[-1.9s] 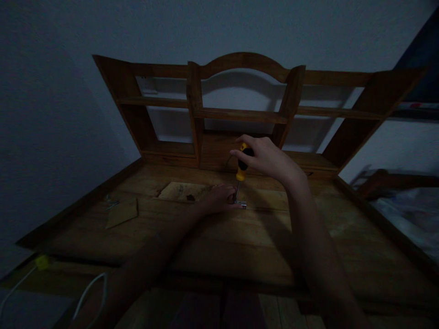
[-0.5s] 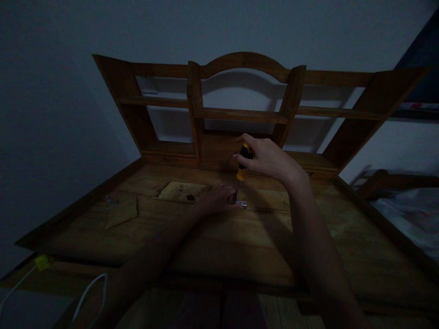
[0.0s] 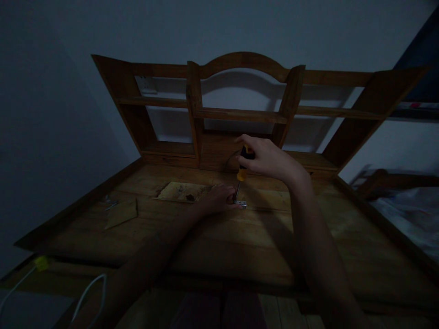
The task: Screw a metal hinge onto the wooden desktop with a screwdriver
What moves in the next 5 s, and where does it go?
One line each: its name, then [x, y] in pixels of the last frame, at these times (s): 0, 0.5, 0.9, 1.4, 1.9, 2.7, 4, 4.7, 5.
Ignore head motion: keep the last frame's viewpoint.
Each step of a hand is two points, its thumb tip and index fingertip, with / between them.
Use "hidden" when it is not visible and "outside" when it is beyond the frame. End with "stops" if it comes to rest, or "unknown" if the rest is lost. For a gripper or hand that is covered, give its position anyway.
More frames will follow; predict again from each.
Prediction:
right hand: [239, 157]/[233, 145] [236, 157]/[232, 143] [242, 160]/[231, 144] [243, 161]/[232, 143] [244, 162]/[233, 144] [244, 163]/[234, 146] [246, 163]/[235, 145] [238, 161]/[239, 152] [241, 161]/[230, 146]

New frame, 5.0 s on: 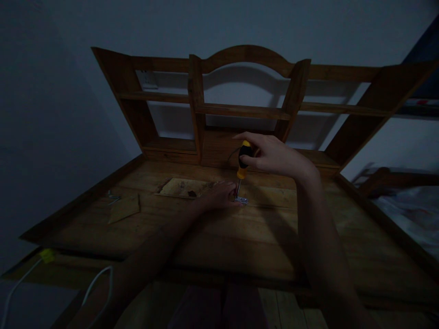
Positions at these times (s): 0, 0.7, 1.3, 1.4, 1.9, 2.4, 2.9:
right hand: [244, 158]/[233, 142] [241, 158]/[232, 142] [237, 155]/[232, 140] [235, 154]/[233, 142] [234, 154]/[232, 147] stops

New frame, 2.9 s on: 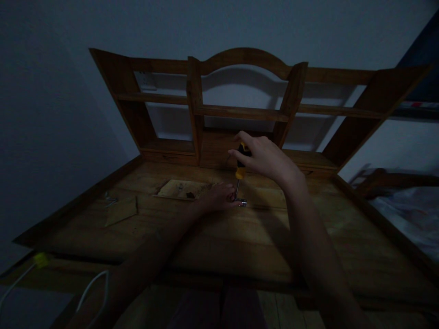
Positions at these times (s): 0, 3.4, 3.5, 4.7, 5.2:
left hand: [242, 204]/[233, 200] [240, 189]/[247, 176] [240, 189]/[247, 176] [240, 211]/[231, 194] [240, 206]/[236, 193]

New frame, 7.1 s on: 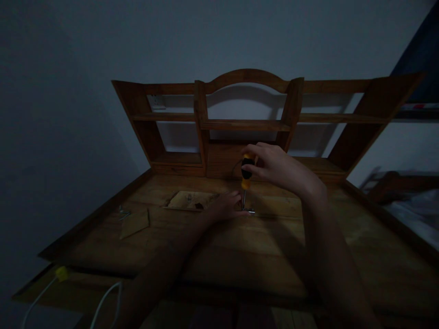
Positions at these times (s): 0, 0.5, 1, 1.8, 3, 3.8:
right hand: [244, 165]/[241, 158] [242, 163]/[240, 157] [246, 170]/[237, 148] [244, 171]/[238, 151] [244, 168]/[235, 155] [240, 165]/[239, 157]

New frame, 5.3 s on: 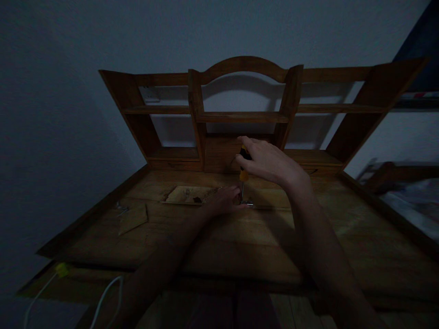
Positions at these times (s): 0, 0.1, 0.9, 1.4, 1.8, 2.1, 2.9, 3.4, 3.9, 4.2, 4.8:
right hand: [237, 155]/[236, 145] [241, 156]/[234, 144] [237, 153]/[239, 153] [234, 156]/[237, 148] [237, 155]/[234, 146] [238, 158]/[233, 144] [237, 154]/[240, 150] [237, 155]/[235, 148] [246, 156]/[238, 147] [238, 154]/[238, 149] [238, 153]/[243, 151]

